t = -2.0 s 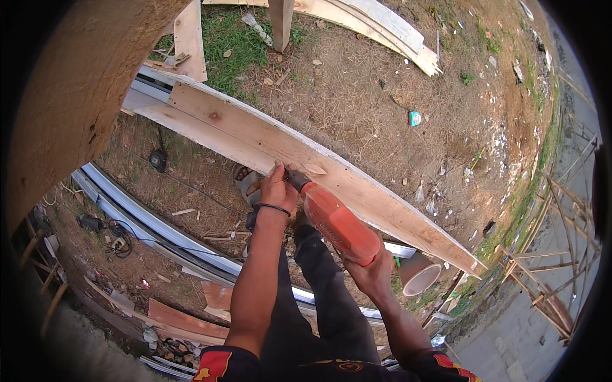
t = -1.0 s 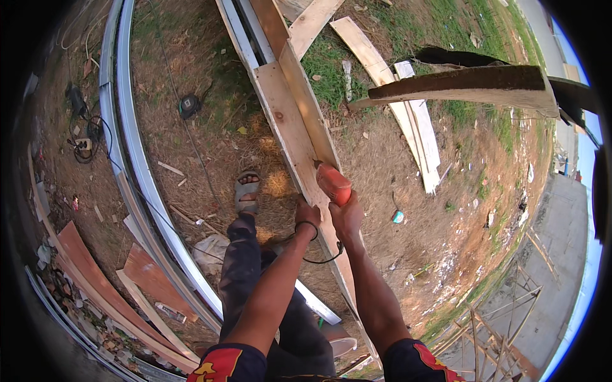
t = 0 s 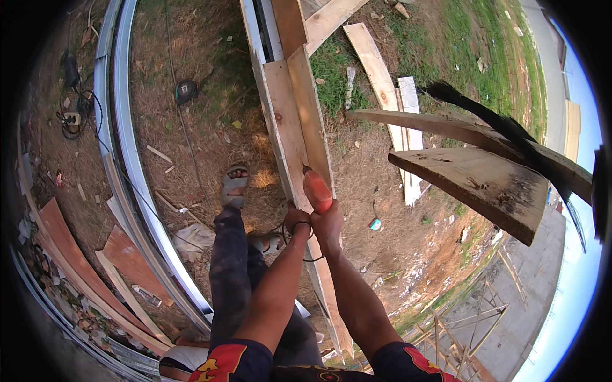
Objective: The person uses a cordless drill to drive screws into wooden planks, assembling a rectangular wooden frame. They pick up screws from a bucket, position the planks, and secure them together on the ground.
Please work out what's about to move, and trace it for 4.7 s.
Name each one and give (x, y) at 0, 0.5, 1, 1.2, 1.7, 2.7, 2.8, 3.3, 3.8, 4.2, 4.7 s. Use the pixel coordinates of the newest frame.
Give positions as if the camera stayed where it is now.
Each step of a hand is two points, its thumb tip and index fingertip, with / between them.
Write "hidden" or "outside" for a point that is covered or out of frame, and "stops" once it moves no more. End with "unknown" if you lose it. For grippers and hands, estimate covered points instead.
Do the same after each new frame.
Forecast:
red electric drill: (318, 189) (320, 189) (321, 189) (321, 188) (320, 190) (326, 209) (331, 224) (332, 279) (314, 301) (269, 322) (246, 312)
left hand: (300, 211)/(290, 202) (299, 215)/(291, 206) (300, 217)/(291, 206) (300, 216)/(290, 205) (299, 217)/(290, 205) (310, 216)/(288, 204) (307, 218)/(283, 206) (272, 285)/(264, 261) (239, 253)/(244, 232) (238, 249)/(234, 209) (228, 274)/(221, 235)
right hand: (317, 212)/(330, 204) (321, 209)/(331, 204) (323, 209)/(333, 204) (322, 209)/(333, 205) (321, 208)/(333, 205) (328, 231)/(340, 224) (333, 248)/(345, 239) (329, 305)/(341, 294) (298, 316)/(308, 314) (255, 331)/(262, 331) (241, 325)/(249, 315)

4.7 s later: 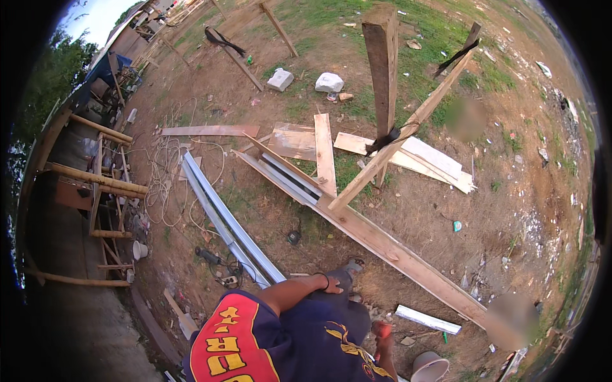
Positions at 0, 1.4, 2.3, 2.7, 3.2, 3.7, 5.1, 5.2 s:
red electric drill: (381, 329) (394, 299) stops
left hand: (343, 292)/(338, 282) (349, 288)/(356, 275) outside outside outside outside (222, 380)/(230, 376) (223, 380)/(231, 375)
right hand: (377, 336)/(382, 330) (357, 291)/(360, 292) (269, 288)/(265, 285) (250, 288)/(248, 287) (199, 316)/(201, 314) (202, 350)/(203, 348) outside outside

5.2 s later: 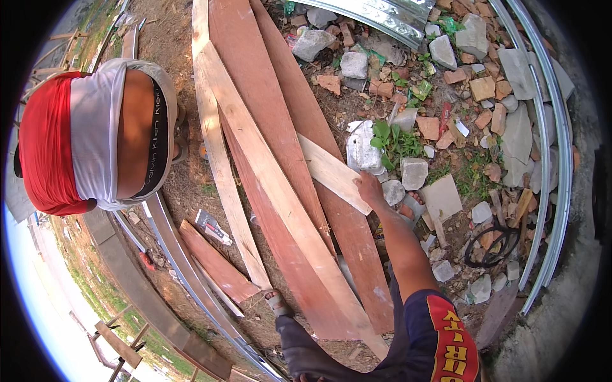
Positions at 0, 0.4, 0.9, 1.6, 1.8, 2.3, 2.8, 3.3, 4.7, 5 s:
short pale wooden plank with a nail: (333, 173) (334, 179) (300, 166) (276, 315) (215, 376) outside outside outside (200, 355) (200, 352)
left hand: (326, 367)/(303, 359) (323, 365)/(301, 357) (320, 368)/(300, 360) (329, 364)/(312, 364) (300, 375)/(285, 373) outside outside outside (225, 359)/(229, 361) (224, 356)/(227, 356)
right hand: (354, 180)/(362, 177) (350, 190)/(356, 183) (306, 220)/(305, 216) (330, 282)/(328, 275) (256, 356)/(257, 351) outside outside (162, 370)/(165, 368) (192, 334)/(192, 332) (191, 330)/(192, 328)

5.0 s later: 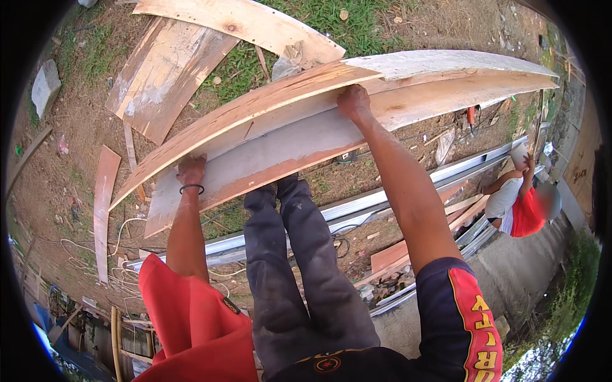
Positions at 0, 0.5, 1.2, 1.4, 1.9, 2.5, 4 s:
short pale wooden plank with a nail: (268, 126) (269, 122) (251, 146) (248, 190) outside hidden hidden
left hand: (206, 156)/(194, 157) (206, 147)/(188, 148) (180, 186)/(186, 181) (190, 247)/(195, 232) unknown
right hand: (343, 95)/(345, 93) (334, 94)/(344, 90) (336, 101)/(352, 98) (333, 151)/(343, 131) outside/(363, 378) unknown

